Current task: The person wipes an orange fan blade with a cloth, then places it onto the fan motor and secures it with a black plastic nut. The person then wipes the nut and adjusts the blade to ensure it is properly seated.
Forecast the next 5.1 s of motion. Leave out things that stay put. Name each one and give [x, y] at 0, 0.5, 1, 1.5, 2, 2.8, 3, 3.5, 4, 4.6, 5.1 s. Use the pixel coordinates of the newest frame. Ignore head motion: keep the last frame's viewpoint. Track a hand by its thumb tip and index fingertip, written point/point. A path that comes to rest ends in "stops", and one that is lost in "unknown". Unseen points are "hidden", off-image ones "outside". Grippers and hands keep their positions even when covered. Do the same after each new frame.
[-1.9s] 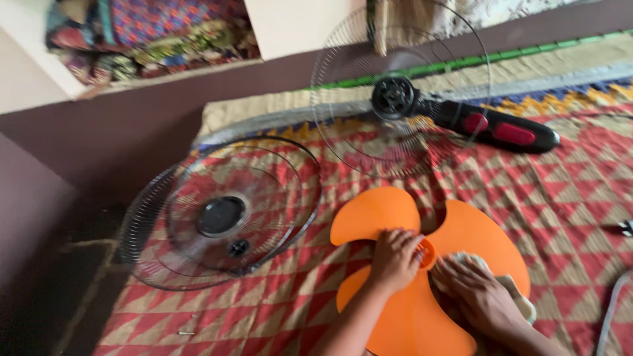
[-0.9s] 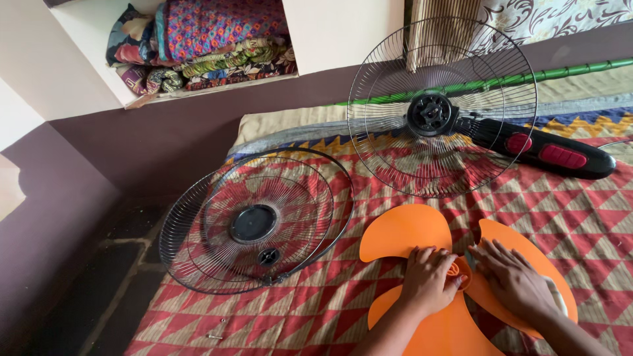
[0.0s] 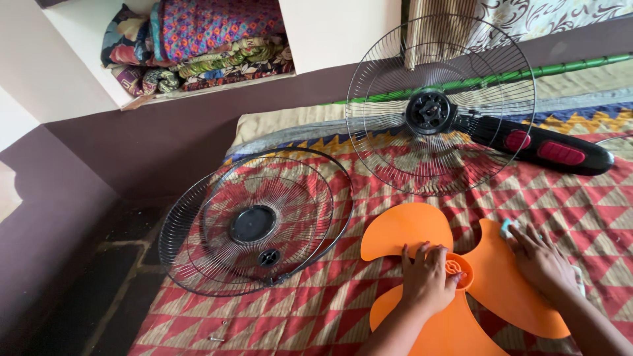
teal and white striped cloth: [549, 259] [530, 289] [538, 248] [542, 286] [518, 261] [543, 269] [550, 286] [518, 278] [522, 281] [534, 299] [535, 301]
right hand: [518, 248]/[519, 225] [490, 289]/[485, 257] [501, 237]/[500, 216] [508, 281]/[507, 253] [480, 258]/[468, 236] [513, 249]/[522, 232] [515, 272]/[535, 248] [476, 273]/[461, 249] [476, 278]/[467, 253] [474, 301]/[470, 279] [471, 304]/[464, 287]

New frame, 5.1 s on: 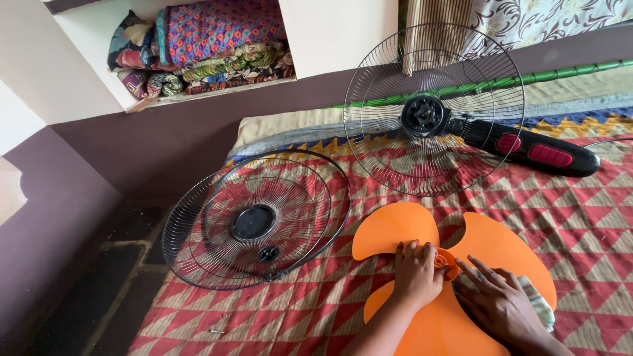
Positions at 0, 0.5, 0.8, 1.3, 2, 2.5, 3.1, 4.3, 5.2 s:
orange three-blade fan propeller: [443, 264] [445, 265] [443, 265] [446, 265] [446, 267] [440, 265] [477, 252] [478, 247] [476, 244]
teal and white striped cloth: [524, 295] [527, 303] [547, 285] [503, 238] [535, 258] [557, 299] [557, 256] [504, 268] [500, 273]
left hand: [444, 267]/[430, 248] [448, 267]/[433, 251] [447, 267]/[431, 249] [447, 269]/[433, 252] [448, 270]/[432, 252] [444, 268]/[428, 255] [494, 254]/[466, 240] [402, 250]/[394, 241] [403, 253]/[394, 242]
right hand: [463, 299]/[456, 282] [487, 319]/[474, 286] [504, 272]/[512, 245] [467, 236]/[463, 218] [499, 245]/[506, 225] [524, 292]/[527, 276] [557, 265]/[554, 256] [487, 262]/[472, 252] [484, 253]/[475, 245]

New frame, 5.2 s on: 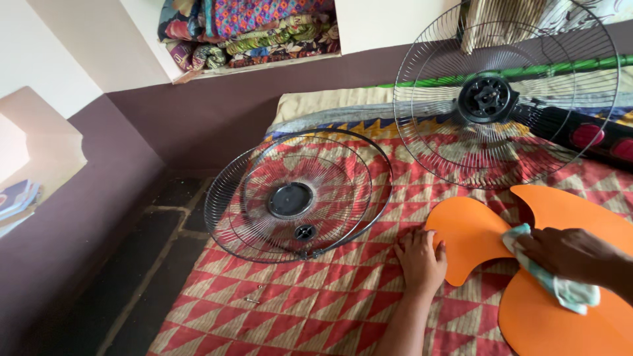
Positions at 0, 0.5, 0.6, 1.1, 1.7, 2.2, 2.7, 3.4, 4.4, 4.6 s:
orange three-blade fan propeller: [529, 244] [527, 243] [528, 243] [531, 245] [531, 245] [526, 242] [533, 243] [539, 245] [531, 261] [532, 244]
teal and white striped cloth: [552, 277] [551, 278] [549, 276] [545, 277] [544, 275] [520, 258] [547, 269] [536, 246] outside outside
left hand: [442, 245]/[434, 233] [441, 245]/[433, 232] [442, 244]/[434, 231] [445, 243]/[437, 232] [444, 244]/[434, 231] [443, 245]/[435, 232] [442, 243]/[434, 230] [441, 241]/[434, 231] [547, 276]/[516, 240] [544, 260]/[513, 221]
right hand: [534, 254]/[524, 244] [528, 255]/[522, 245] [525, 255]/[518, 242] [532, 250]/[531, 237] [537, 260]/[548, 244] [516, 246]/[524, 235] [541, 260]/[540, 244] [557, 238]/[552, 224] outside outside

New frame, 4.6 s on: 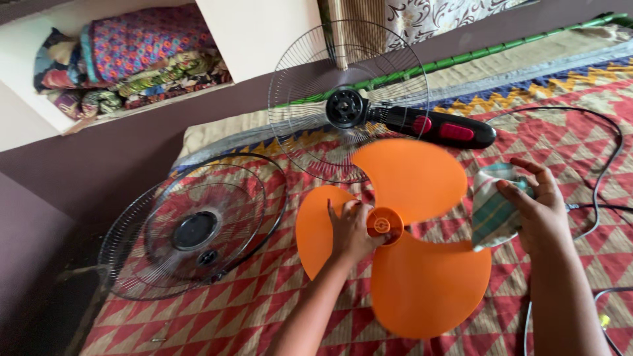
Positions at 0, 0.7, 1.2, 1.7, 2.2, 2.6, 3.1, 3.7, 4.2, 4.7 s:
orange three-blade fan propeller: [384, 225] [354, 212] [375, 211] [390, 214] [389, 212] [382, 215] [381, 220] [379, 218] [382, 217] [383, 213]
teal and white striped cloth: [494, 206] [405, 234] [397, 233] [397, 242] [388, 248] [387, 263] [377, 265] [385, 252] [402, 225] [389, 260]
left hand: [393, 237]/[368, 210] [372, 212]/[330, 200] [363, 211]/[355, 198] [378, 224]/[373, 213] [370, 226]/[372, 211] [374, 227]/[369, 220] [367, 227]/[363, 216] [363, 230]/[364, 211] [366, 233]/[367, 210] [369, 231]/[370, 211]
right hand: [504, 185]/[514, 162] [402, 221]/[403, 200] [399, 220]/[411, 205] [407, 228]/[418, 208] [396, 232]/[392, 216] [399, 224]/[401, 211] [384, 244]/[386, 223] [393, 242]/[391, 216] [421, 243]/[398, 212] [395, 235]/[393, 211]

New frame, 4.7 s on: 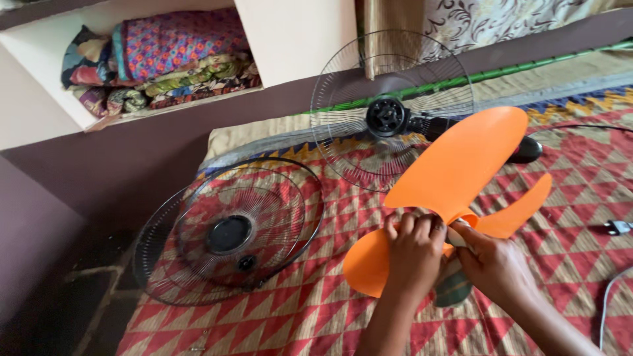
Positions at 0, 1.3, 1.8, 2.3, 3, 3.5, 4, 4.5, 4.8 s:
orange three-blade fan propeller: [457, 224] [460, 225] [467, 226] [450, 219] [447, 216] [443, 216] [444, 217] [454, 217] [454, 218]
teal and white striped cloth: [454, 275] [468, 265] [473, 275] [495, 272] [455, 255] [455, 264] [486, 261] [474, 272] [462, 254]
left hand: [441, 243]/[441, 222] [453, 250]/[437, 221] [444, 245]/[448, 225] [429, 230]/[427, 215] [419, 233]/[423, 214] [420, 229]/[421, 215] [416, 232]/[420, 215] [432, 233]/[428, 216] [434, 233]/[430, 218]
right hand: [461, 248]/[457, 224] [474, 251]/[465, 212] [471, 238]/[479, 229] [497, 252]/[496, 229] [466, 234]/[468, 217] [455, 242]/[454, 212] [485, 266]/[478, 233] [464, 256]/[463, 232] [472, 256]/[462, 234]

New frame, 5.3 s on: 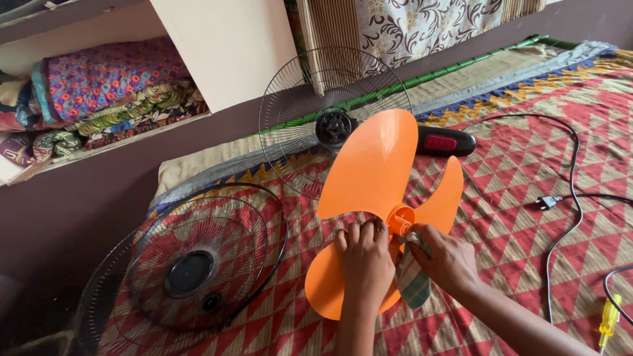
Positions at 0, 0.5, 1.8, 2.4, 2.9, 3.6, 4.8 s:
orange three-blade fan propeller: [401, 220] [400, 222] [406, 226] [397, 227] [306, 214] [255, 242] [238, 252]
teal and white striped cloth: [412, 274] [427, 272] [403, 298] [467, 298] [447, 273] [508, 265] [508, 265]
left hand: [380, 237]/[377, 223] [381, 240]/[378, 225] [384, 241]/[383, 227] [376, 241]/[377, 226] [293, 225]/[292, 226] [248, 252]/[245, 252] [245, 267]/[243, 269]
right hand: [411, 247]/[415, 227] [416, 250]/[408, 235] [403, 261]/[398, 244] [455, 263]/[435, 257] [460, 250]/[450, 233] [385, 226]/[378, 213] [354, 219]/[355, 211]

